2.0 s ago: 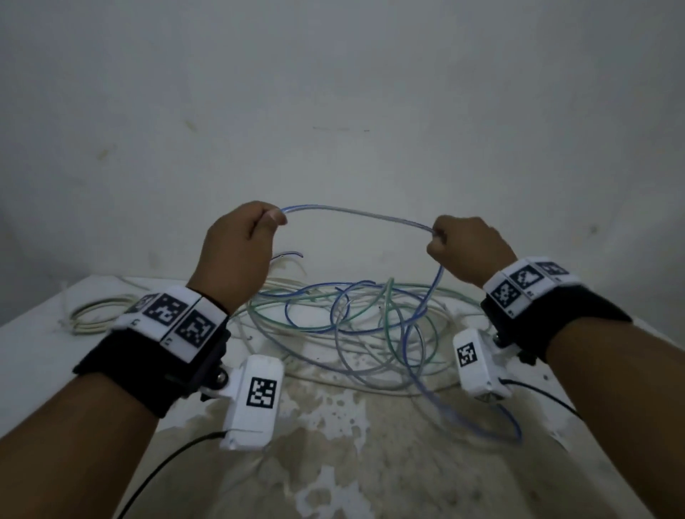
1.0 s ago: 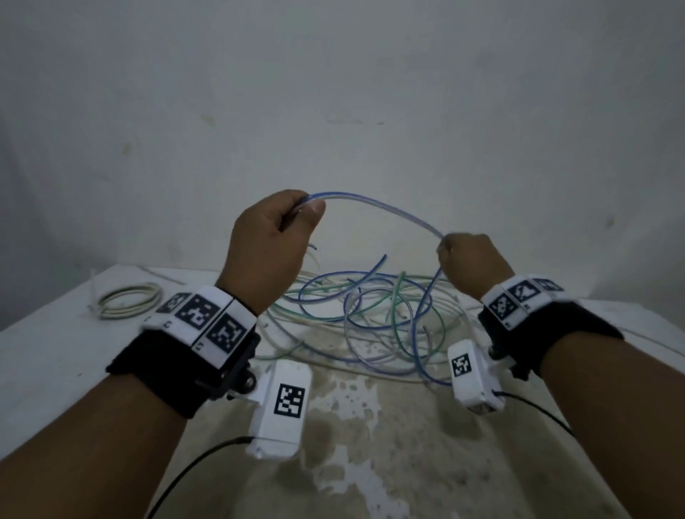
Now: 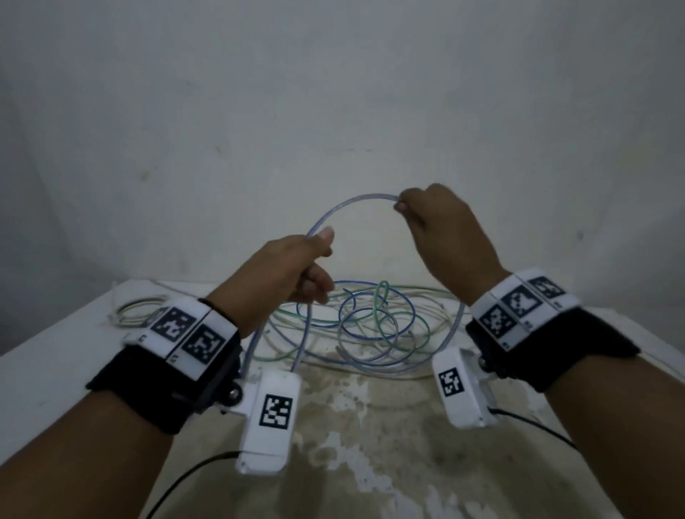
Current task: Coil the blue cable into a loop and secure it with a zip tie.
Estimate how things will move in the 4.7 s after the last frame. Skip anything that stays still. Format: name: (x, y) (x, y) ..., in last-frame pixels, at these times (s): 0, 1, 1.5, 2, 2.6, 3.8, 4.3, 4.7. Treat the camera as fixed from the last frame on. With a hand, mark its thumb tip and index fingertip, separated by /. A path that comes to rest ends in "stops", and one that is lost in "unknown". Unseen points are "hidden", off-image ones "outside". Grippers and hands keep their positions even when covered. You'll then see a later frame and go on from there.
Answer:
blue cable: (348, 201) (283, 229) (278, 355) (301, 363) (344, 366) (455, 291) (444, 267) (368, 338)
left hand: (338, 229)/(335, 255) (229, 214)/(245, 232) (276, 270)/(289, 264) (309, 288)/(334, 284) (358, 317)/(374, 297) (411, 330)/(406, 323) (365, 250)/(371, 250) (299, 261)/(316, 261)
right hand: (400, 203)/(402, 206) (397, 358)/(388, 329) (387, 329)/(383, 338) (387, 311)/(370, 290) (368, 303)/(343, 296) (523, 198)/(504, 199) (547, 166)/(515, 179) (433, 269)/(401, 284)

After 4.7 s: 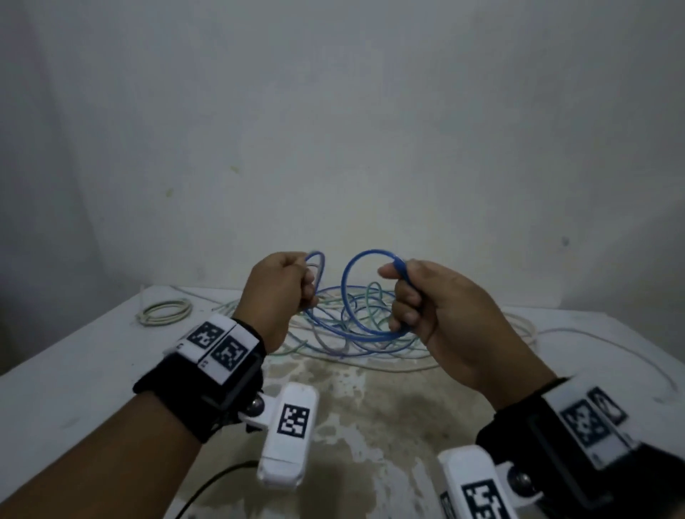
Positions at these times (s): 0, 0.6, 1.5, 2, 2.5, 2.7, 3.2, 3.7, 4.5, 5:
blue cable: (359, 321) (330, 364) (331, 355) (304, 327) (294, 340) (311, 366) (296, 269) (293, 291) (321, 326) (332, 337)
left hand: (303, 260)/(317, 259) (303, 280)/(321, 277) (320, 284)/(324, 278) (273, 264)/(282, 259) (269, 249)/(283, 277) (289, 269)/(309, 293) (225, 244)/(232, 251) (240, 254)/(246, 264) (322, 299)/(338, 316) (335, 302)/(348, 332)
right hand: (409, 263)/(383, 274) (334, 292)/(334, 304) (337, 297)/(343, 286) (311, 255)/(307, 270) (302, 254)/(294, 265) (302, 269)/(294, 286) (354, 341)/(337, 347) (352, 336)/(341, 335) (317, 311)/(318, 321) (345, 291)/(361, 317)

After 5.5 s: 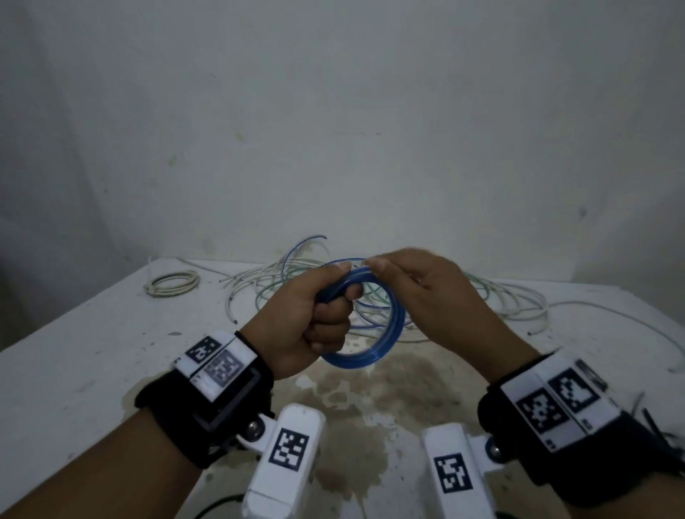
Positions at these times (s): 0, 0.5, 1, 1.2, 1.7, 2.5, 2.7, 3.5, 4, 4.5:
blue cable: (392, 330) (421, 389) (510, 430) (520, 443) (493, 388) (473, 373) (453, 360) (451, 359) (437, 352) (437, 368)
black zip tie: hidden hidden hidden hidden hidden (564, 332) (505, 340) (461, 332) (436, 327) (429, 327)
left hand: (346, 263)/(349, 295) (414, 283)/(426, 305) (502, 330)/(516, 342) (506, 344)/(518, 352) (467, 341)/(472, 348) (440, 334)/(453, 335) (425, 325)/(437, 320) (446, 330)/(450, 342) (421, 317)/(436, 319) (424, 320)/(429, 306)
right hand: (372, 258)/(361, 259) (429, 299)/(408, 304) (516, 334)/(506, 343) (517, 340)/(522, 350) (646, 447)/outside (576, 339)/(552, 339) (510, 343)/(494, 345) (467, 339)/(462, 344) (448, 334)/(443, 340) (439, 318)/(441, 317)

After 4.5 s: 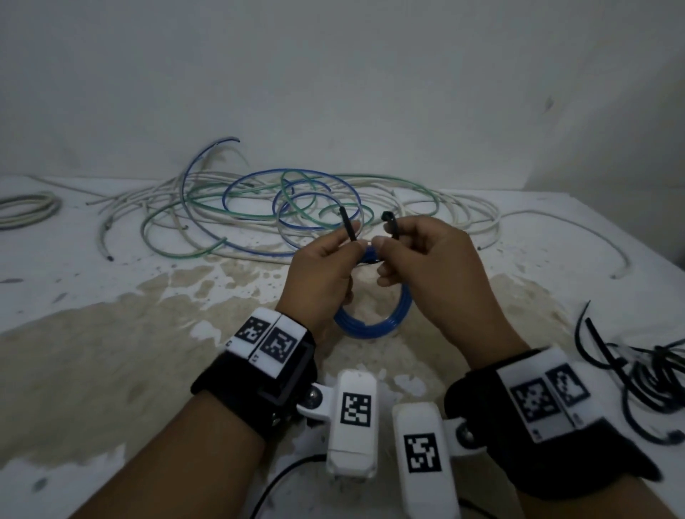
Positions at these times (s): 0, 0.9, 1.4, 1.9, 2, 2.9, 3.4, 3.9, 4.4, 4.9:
blue cable: (372, 300) (380, 308) (388, 310) (389, 310) (388, 310) (395, 311) (395, 309) (400, 309) (396, 307) (399, 313)
black zip tie: (364, 248) (382, 241) (394, 269) (395, 257) (394, 258) (418, 238) (422, 242) (417, 236) (428, 232) (422, 238)
left hand: (359, 240)/(365, 221) (375, 243)/(386, 258) (385, 250)/(405, 244) (382, 251)/(397, 252) (380, 252)/(397, 253) (392, 253)/(407, 262) (396, 256)/(411, 267) (409, 256)/(415, 244) (403, 259)/(409, 250) (389, 262)/(393, 272)
right hand: (376, 235)/(377, 234) (394, 230)/(385, 225) (391, 246)/(393, 245) (395, 237)/(399, 237) (395, 239)/(397, 241) (407, 239)/(403, 255) (403, 244)/(404, 254) (409, 235)/(407, 250) (433, 219)/(428, 227) (423, 226)/(415, 240)

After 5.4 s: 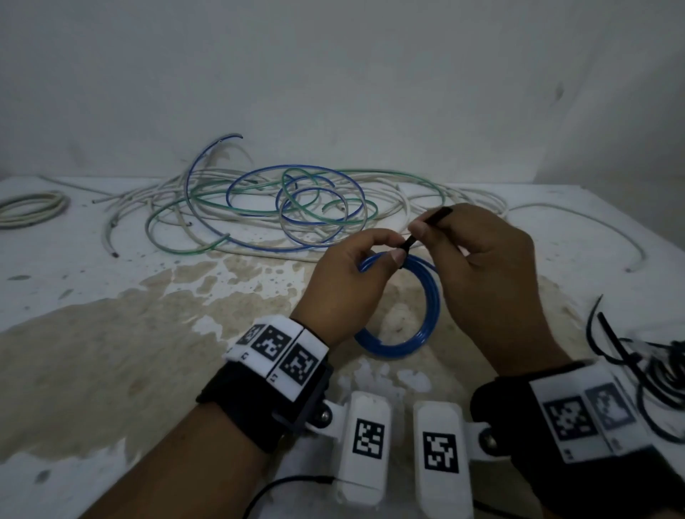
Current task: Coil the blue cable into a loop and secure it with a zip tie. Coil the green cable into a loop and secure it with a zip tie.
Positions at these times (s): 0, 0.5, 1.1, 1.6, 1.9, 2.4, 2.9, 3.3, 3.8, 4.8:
blue cable: (397, 305) (406, 271) (360, 303) outside outside outside outside outside outside outside
black zip tie: (420, 230) (369, 192) (260, 248) outside outside outside outside outside hidden hidden
left hand: (401, 246)/(408, 243) (366, 226)/(380, 218) (305, 287)/(315, 253) outside outside outside outside outside outside (302, 174)/(307, 178)
right hand: (420, 220)/(413, 227) (423, 232)/(422, 210) (341, 245)/(326, 251) (154, 214)/(146, 236) (134, 224)/(125, 241) (146, 232)/(133, 248) (153, 235)/(137, 245) (156, 231)/(140, 246) (180, 227)/(172, 245) (372, 249)/(364, 253)

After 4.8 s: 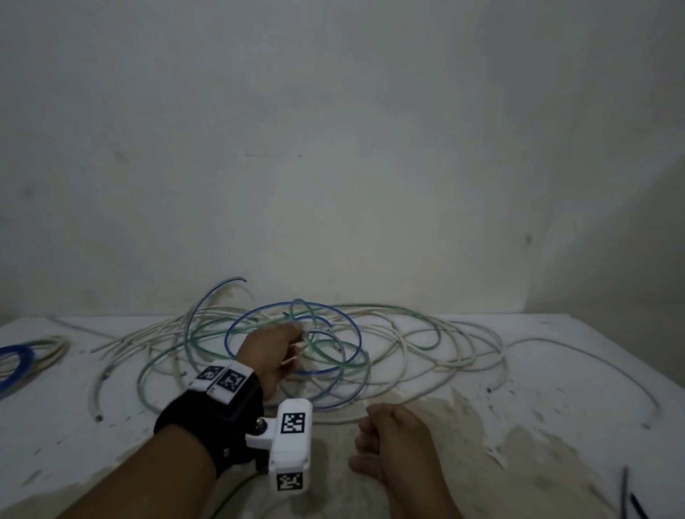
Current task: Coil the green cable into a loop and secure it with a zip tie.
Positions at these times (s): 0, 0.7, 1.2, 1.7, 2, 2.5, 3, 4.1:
green cable: (304, 332) (284, 304) (272, 298) (276, 429) (263, 515) outside (315, 515) (332, 398)
left hand: (300, 327)/(305, 333) (226, 240)/(220, 244) (112, 245)/(103, 251) (122, 259)/(117, 255) (165, 243)/(169, 243) (189, 293)/(192, 302) (408, 406)/(405, 376) (283, 392)/(289, 404)
right hand: (371, 409)/(362, 415) (337, 352)/(341, 365) (410, 345)/(410, 341) (475, 322)/(469, 295) (414, 314)/(412, 296) (404, 337)/(351, 285) (343, 277)/(321, 251) (417, 331)/(399, 337)

